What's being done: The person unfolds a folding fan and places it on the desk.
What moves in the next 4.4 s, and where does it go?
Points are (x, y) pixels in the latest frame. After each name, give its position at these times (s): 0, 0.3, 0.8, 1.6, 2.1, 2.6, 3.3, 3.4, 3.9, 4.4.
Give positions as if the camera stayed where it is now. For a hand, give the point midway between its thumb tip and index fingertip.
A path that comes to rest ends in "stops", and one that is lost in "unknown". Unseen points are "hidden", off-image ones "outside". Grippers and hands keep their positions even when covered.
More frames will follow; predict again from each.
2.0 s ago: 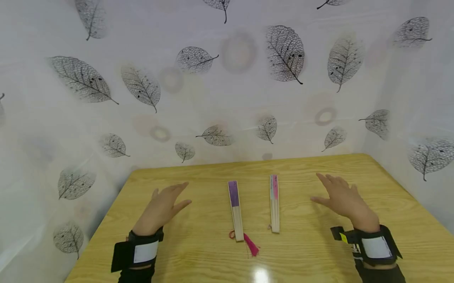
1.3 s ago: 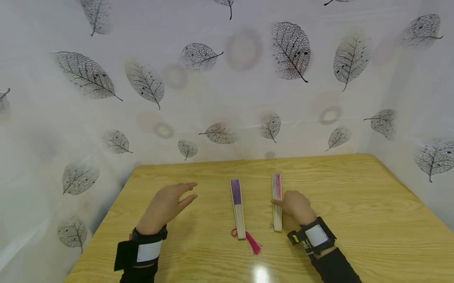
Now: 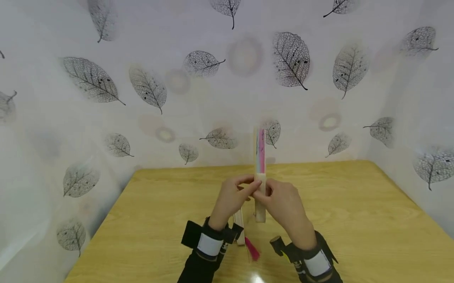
pink and white folding fan: (261, 175) (248, 172) (251, 174) (252, 175) (251, 173) (252, 172) (251, 171) (251, 171) (252, 169) (252, 168)
left hand: (261, 181) (248, 179) stops
right hand: (260, 196) (248, 189) (251, 187) (253, 189) (253, 187) (254, 186) (255, 185) (256, 185) (259, 184) (261, 184)

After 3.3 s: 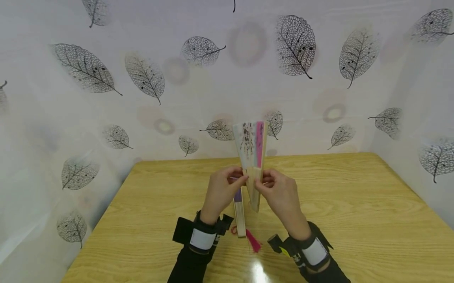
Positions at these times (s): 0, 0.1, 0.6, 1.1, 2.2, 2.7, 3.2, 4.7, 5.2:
pink and white folding fan: (253, 165) (253, 165) (254, 163) (254, 161) (255, 158) (255, 157) (257, 155) stops
right hand: (257, 180) (258, 179) (260, 178) (262, 178) (266, 175) (268, 175) (270, 174) (274, 173) (274, 173)

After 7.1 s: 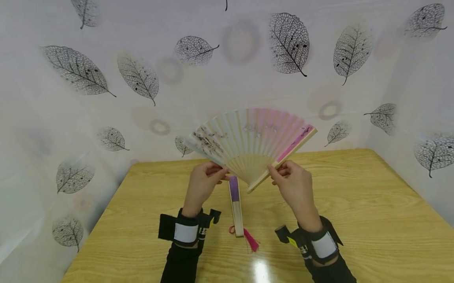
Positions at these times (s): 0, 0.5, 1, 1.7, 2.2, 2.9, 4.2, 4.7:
pink and white folding fan: (249, 147) (249, 145) (249, 144) (250, 143) (250, 142) (249, 137) (245, 131) (244, 128)
left hand: (228, 168) (225, 168) (224, 168) (225, 168) (224, 168) (222, 165) (217, 161) (216, 159)

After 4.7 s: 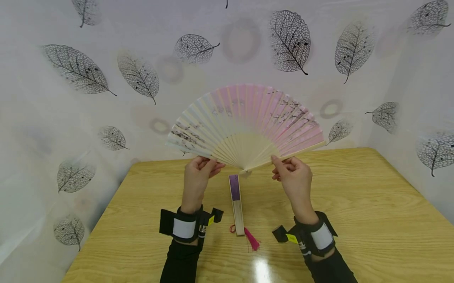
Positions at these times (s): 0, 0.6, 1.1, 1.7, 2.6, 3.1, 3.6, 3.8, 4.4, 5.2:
pink and white folding fan: (245, 127) (243, 126) (241, 124) (240, 123) (305, 140) (319, 174) (317, 181) stops
purple folding fan with red tassel: (237, 204) (237, 204) (237, 204) (237, 204) (237, 204) (237, 204) (237, 204) (237, 204) (227, 205) (226, 183)
left hand: (216, 158) (214, 157) (213, 157) (213, 156) (277, 166) (296, 189) (294, 193) (279, 183) (210, 175) (222, 174)
right hand: (275, 161) (274, 161) (274, 162) (274, 161) (337, 161) unknown

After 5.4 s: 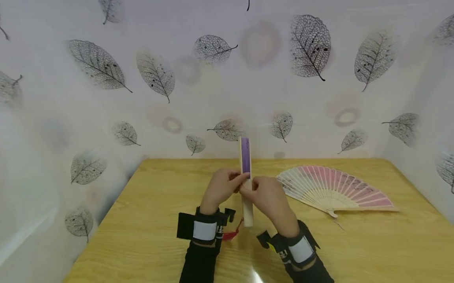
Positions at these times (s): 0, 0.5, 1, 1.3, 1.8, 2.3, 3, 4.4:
purple folding fan with red tassel: (246, 181) (254, 177) (260, 172) (262, 172) (261, 170) (262, 169) (261, 167) (263, 164)
left hand: (246, 178) (249, 170) (252, 167) (252, 167) (251, 166) (250, 167) (248, 168) (246, 167)
right hand: (248, 192) (255, 177) (256, 178) (257, 178) (258, 177) (260, 177) (263, 176) (269, 175)

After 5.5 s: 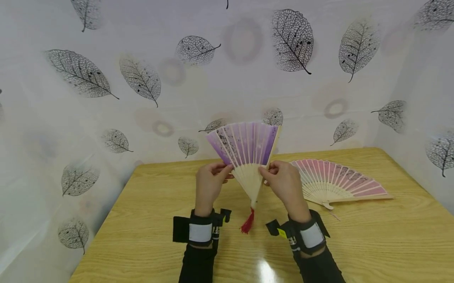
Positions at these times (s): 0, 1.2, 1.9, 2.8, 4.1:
purple folding fan with red tassel: (248, 160) (252, 154) (255, 150) (254, 146) (250, 142)
left hand: (232, 165) (229, 165) (229, 165) (225, 164) (218, 162)
right hand: (263, 172) (270, 170) (277, 167) (279, 164) (286, 161)

